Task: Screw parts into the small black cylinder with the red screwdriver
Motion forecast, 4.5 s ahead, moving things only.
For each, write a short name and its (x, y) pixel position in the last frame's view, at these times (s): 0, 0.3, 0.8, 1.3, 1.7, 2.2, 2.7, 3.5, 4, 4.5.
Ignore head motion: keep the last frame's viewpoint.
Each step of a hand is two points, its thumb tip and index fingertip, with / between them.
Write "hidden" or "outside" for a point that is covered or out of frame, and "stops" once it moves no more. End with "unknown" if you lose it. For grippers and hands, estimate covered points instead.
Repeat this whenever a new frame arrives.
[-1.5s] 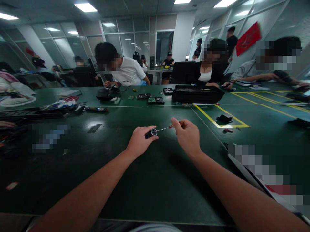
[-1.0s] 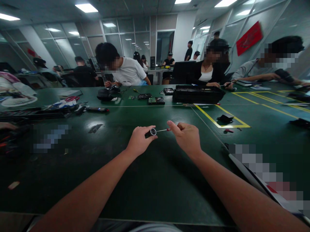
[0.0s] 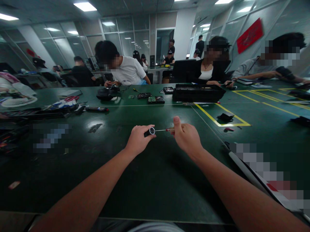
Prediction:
right hand: (174, 117)/(173, 137) (169, 119)/(176, 138) (170, 120)/(171, 128) (176, 117)/(173, 122) (177, 116)/(173, 122) (171, 119)/(170, 125) (172, 122)/(169, 119) (175, 118)/(173, 122) (170, 122)/(168, 122) (172, 120)/(169, 121)

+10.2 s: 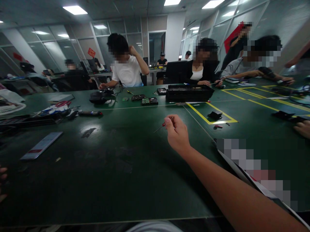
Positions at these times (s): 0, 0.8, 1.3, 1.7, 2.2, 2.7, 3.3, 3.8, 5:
small black cylinder with silver rim: hidden (104, 136) (148, 135) (148, 135) (148, 135) (148, 135) (148, 137) (148, 136) (147, 134)
red screwdriver: (164, 125) (163, 126) (172, 125) (167, 123) (163, 126) (160, 129) (162, 129) (162, 129) (164, 124)
right hand: (167, 119)/(164, 122) (161, 121)/(160, 117) (164, 119)/(163, 116) (171, 116)/(169, 118) (167, 119)/(165, 122) (160, 122)/(164, 127) (164, 119)/(160, 119) (164, 121)/(159, 116) (169, 117)/(166, 120)

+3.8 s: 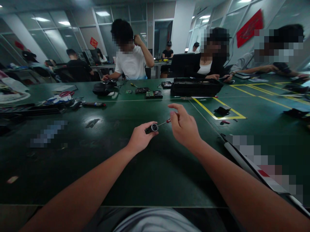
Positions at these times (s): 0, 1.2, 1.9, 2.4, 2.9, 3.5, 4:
red screwdriver: (168, 121) (171, 116) (170, 117) (169, 118) (171, 118) (174, 114) (174, 114)
left hand: (157, 132)/(157, 122) (154, 130)/(156, 121) (154, 132)/(156, 121) (154, 132)/(156, 122) (154, 132)/(155, 123) (163, 135)/(160, 130) (169, 149)/(169, 147)
right hand: (171, 113)/(166, 108) (176, 109)/(173, 112) (174, 112)/(172, 113) (172, 113)/(171, 115) (174, 111)/(173, 114) (179, 108)/(177, 110) (179, 108)/(176, 110)

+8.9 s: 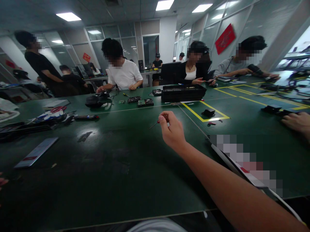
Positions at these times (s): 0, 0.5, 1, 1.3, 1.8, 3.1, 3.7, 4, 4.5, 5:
small black cylinder with silver rim: hidden (82, 137) (140, 135) stops
red screwdriver: (158, 122) (158, 127) (165, 126) (157, 125) (153, 127) stops
right hand: (161, 117)/(159, 118) (156, 120)/(155, 118) (156, 121)/(155, 120) (158, 120)/(157, 122) (155, 124)/(153, 124) (156, 125)/(152, 119) (153, 123)/(152, 124) (156, 125)/(152, 120) stops

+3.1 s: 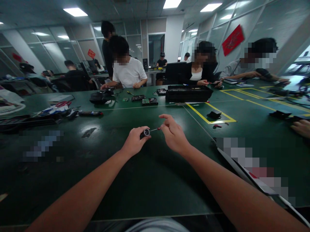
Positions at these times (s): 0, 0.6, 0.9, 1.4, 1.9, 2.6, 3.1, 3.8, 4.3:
red screwdriver: (159, 128) (159, 128) (159, 129) (158, 128) (158, 127) (157, 128) (167, 123) (163, 125) (167, 123)
right hand: (162, 124)/(158, 118) (160, 122)/(158, 123) (162, 124)/(158, 119) (162, 123)/(158, 121) (160, 123)/(158, 121) (160, 124)/(159, 122) (173, 116)/(169, 120) (167, 118)/(164, 121) (171, 116)/(169, 120)

